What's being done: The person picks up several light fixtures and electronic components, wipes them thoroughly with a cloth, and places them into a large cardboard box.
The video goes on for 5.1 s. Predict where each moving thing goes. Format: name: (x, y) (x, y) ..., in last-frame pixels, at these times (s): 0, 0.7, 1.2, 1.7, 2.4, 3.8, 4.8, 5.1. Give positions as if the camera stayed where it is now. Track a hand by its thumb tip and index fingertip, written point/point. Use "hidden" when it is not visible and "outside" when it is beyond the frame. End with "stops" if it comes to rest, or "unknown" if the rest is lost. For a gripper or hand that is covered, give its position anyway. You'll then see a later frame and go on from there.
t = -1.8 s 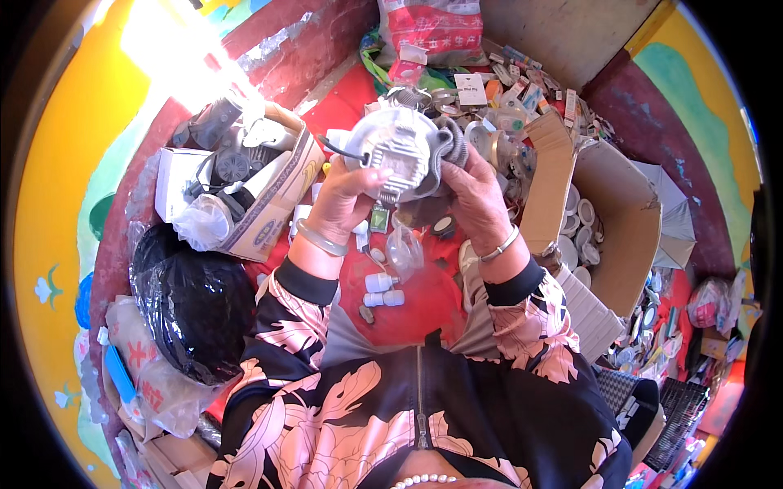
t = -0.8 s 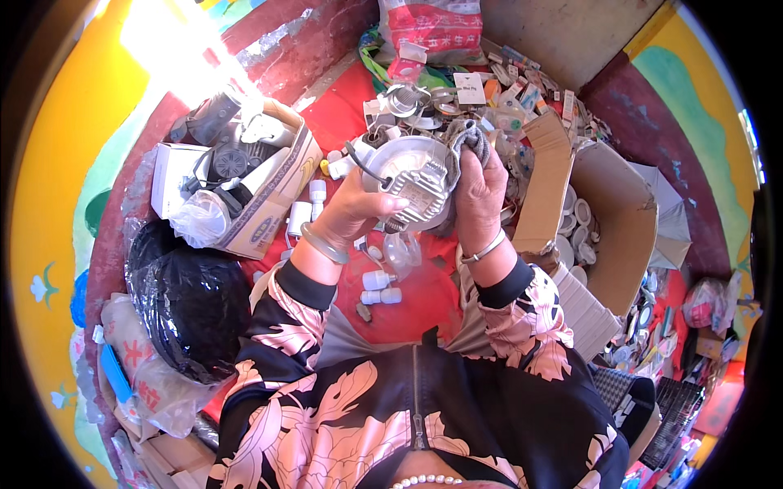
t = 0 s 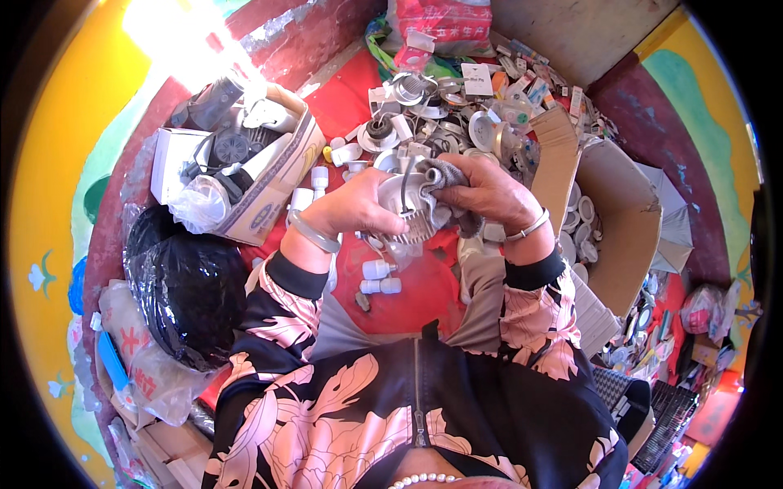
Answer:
round white downlight with finned back and cable: (406, 205) (411, 218) (408, 226) (411, 210) (403, 202) (381, 150) (399, 159) (406, 174)
gray wiping cloth: (440, 187) (447, 196) (416, 200) (447, 180) (427, 168) (477, 141) (474, 160) (446, 161)
left hand: (405, 226)/(419, 201) (405, 233)/(425, 203) (413, 245)/(438, 211) (402, 221)/(419, 197) (395, 208)/(415, 181) (384, 172)/(388, 134) (406, 194)/(411, 160) (410, 204)/(419, 170)
right hand: (437, 195)/(429, 184) (441, 204)/(427, 187) (409, 213)/(416, 200) (437, 188)/(425, 168) (432, 180)/(427, 150) (486, 137)/(496, 106) (498, 145)/(490, 112) (453, 170)/(437, 136)

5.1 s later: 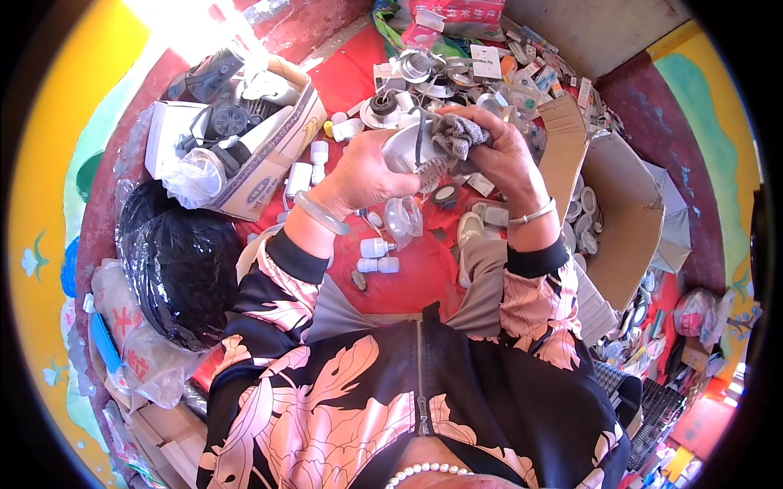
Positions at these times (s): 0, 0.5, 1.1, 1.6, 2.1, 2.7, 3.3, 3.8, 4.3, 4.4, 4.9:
round white downlight with finned back and cable: (415, 149) (420, 164) (408, 154) (389, 134) (392, 123) (395, 123) (405, 137) (408, 140) (405, 132) (396, 123) (394, 138)
gray wiping cloth: (458, 138) (452, 150) (517, 118) (493, 124) (461, 149) (475, 139) (462, 153) (465, 156) (499, 153) (503, 146) (430, 152)
left hand: (418, 180)/(429, 145) (417, 193)/(428, 162) (395, 174)/(415, 135) (367, 156)/(388, 104) (398, 161)/(404, 113) (396, 164)/(403, 120) (410, 162)/(411, 117) (414, 167)/(412, 127) (408, 168)/(415, 126) (399, 161)/(404, 120) (420, 164)/(420, 139)
right hand: (464, 147)/(450, 111) (450, 151)/(444, 126) (526, 108)/(533, 94) (512, 124)/(507, 96) (480, 142)/(462, 102) (478, 145)/(472, 116) (459, 158)/(445, 117) (464, 163)/(450, 136) (526, 145)/(508, 108) (534, 140)/(522, 105) (440, 168)/(424, 124)

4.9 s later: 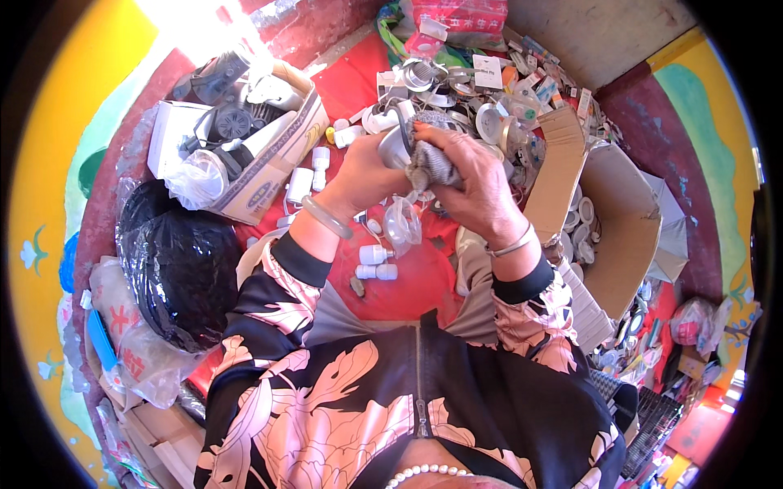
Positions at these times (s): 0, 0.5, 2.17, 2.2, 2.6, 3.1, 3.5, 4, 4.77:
round white downlight with finned back and cable: (398, 147) (408, 158) (396, 121) (399, 124) (411, 146) (422, 177) (401, 138) (389, 136) (393, 127)
gray wiping cloth: (433, 161) (446, 161) (501, 127) (498, 129) (464, 154) (469, 154) (456, 156) (513, 133) (490, 141)
left hand: (422, 173)/(423, 148) (413, 184)/(420, 161) (388, 142)/(395, 104) (391, 148)/(400, 109) (406, 168)/(417, 127) (420, 197)/(437, 156) (389, 152)/(405, 116) (370, 148)/(393, 112) (386, 140)/(396, 106)
right hand: (441, 177)/(428, 134) (455, 173)/(437, 142) (520, 125)/(512, 104) (516, 130)/(505, 105) (456, 157)/(450, 128) (462, 161)/(451, 133) (445, 157)/(439, 133) (536, 114)/(534, 98) (488, 149)/(490, 113)

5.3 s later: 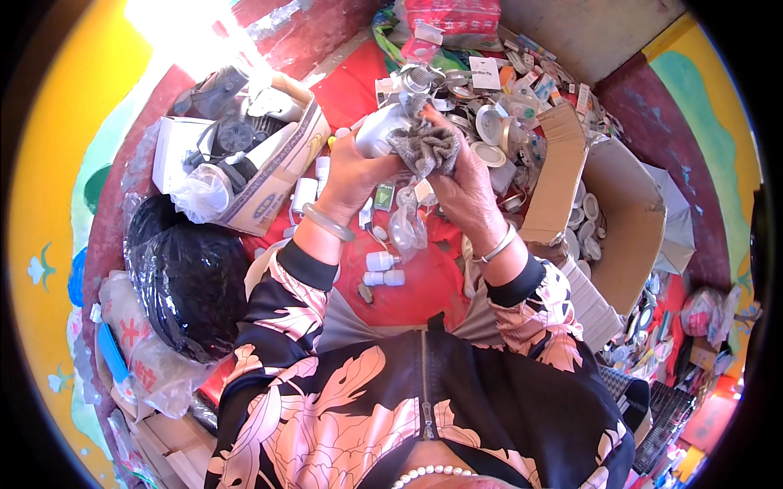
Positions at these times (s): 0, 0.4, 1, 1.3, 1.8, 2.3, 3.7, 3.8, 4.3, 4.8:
round white downlight with finned back and cable: (383, 131) (397, 132) (430, 154) (433, 157) (428, 151) (420, 147) (410, 149) (411, 149) (402, 132) (407, 145)
gray wiping cloth: (427, 149) (483, 121) (464, 134) (464, 133) (459, 137) (466, 132) (452, 144) (453, 144) (509, 123) (425, 150)
left hand: (406, 158)/(406, 127) (413, 157)/(408, 136) (435, 178)/(431, 148) (436, 181)/(428, 153) (436, 178)/(428, 146) (425, 162)/(417, 138) (425, 170)/(418, 141) (425, 171)/(418, 142) (416, 158)/(413, 131) (431, 182)/(434, 153)
right hand: (426, 161)/(431, 114) (469, 123)/(487, 97) (447, 139)/(462, 114) (445, 135)/(453, 116) (442, 140)/(456, 115) (460, 125)/(466, 111) (438, 159)/(444, 125) (441, 158)/(445, 126) (548, 111)/(533, 98) (429, 158)/(435, 109)

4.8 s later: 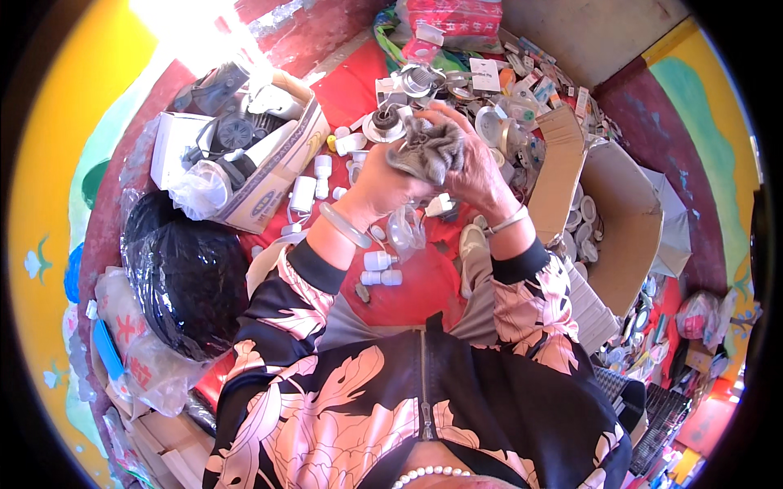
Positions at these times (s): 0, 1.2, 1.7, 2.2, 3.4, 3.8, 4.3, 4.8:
round white downlight with finned back and cable: (410, 144) (405, 123) (404, 125) (397, 123) (384, 116) (379, 116) (382, 114) (375, 114)
gray wiping cloth: (428, 149) (416, 153) (420, 159) (486, 123) (514, 125) (503, 121) (403, 141) (514, 118)
left hand: (434, 181)/(437, 153) (389, 125)/(414, 123) (401, 125)/(421, 123) (360, 105)/(392, 97) (345, 103)/(370, 87) (340, 106)/(364, 89) (378, 118)/(401, 116) (343, 105)/(361, 89)
right hand: (432, 158)/(439, 109) (420, 159)/(415, 135) (427, 159)/(421, 136) (479, 128)/(489, 106) (546, 109)/(530, 96) (535, 106)/(521, 94) (405, 160)/(403, 139) (536, 112)/(535, 105)

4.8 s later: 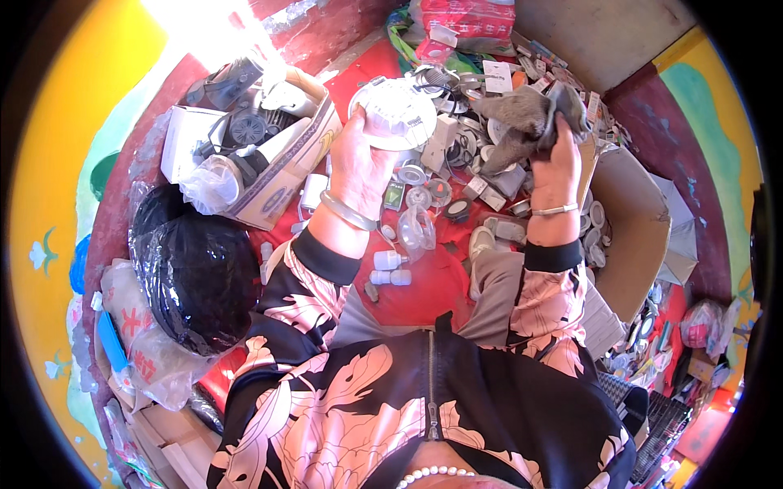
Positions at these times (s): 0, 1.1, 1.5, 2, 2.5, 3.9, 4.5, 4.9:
round white downlight with finned back and cable: (393, 114) (401, 114) (401, 102) (422, 107) (414, 102) (435, 119) (450, 128) (446, 127)
gray wiping cloth: (529, 122) (410, 149) (506, 156) (484, 125) (459, 128) (464, 175) (470, 184) (470, 184)
left hand: (362, 104)/(379, 88) (377, 116)/(405, 110) (374, 104)/(391, 87) (399, 113)/(418, 98) (396, 118)/(419, 107) (419, 121)/(442, 111) (435, 137)/(448, 117) (434, 136)/(446, 117)
right hand: (550, 117)/(549, 110) (421, 166)/(412, 147) (531, 131)/(518, 108) (483, 139)/(487, 102) (440, 161)/(433, 113) (484, 125)/(469, 125) (481, 133)/(467, 135) (474, 143)/(462, 145)

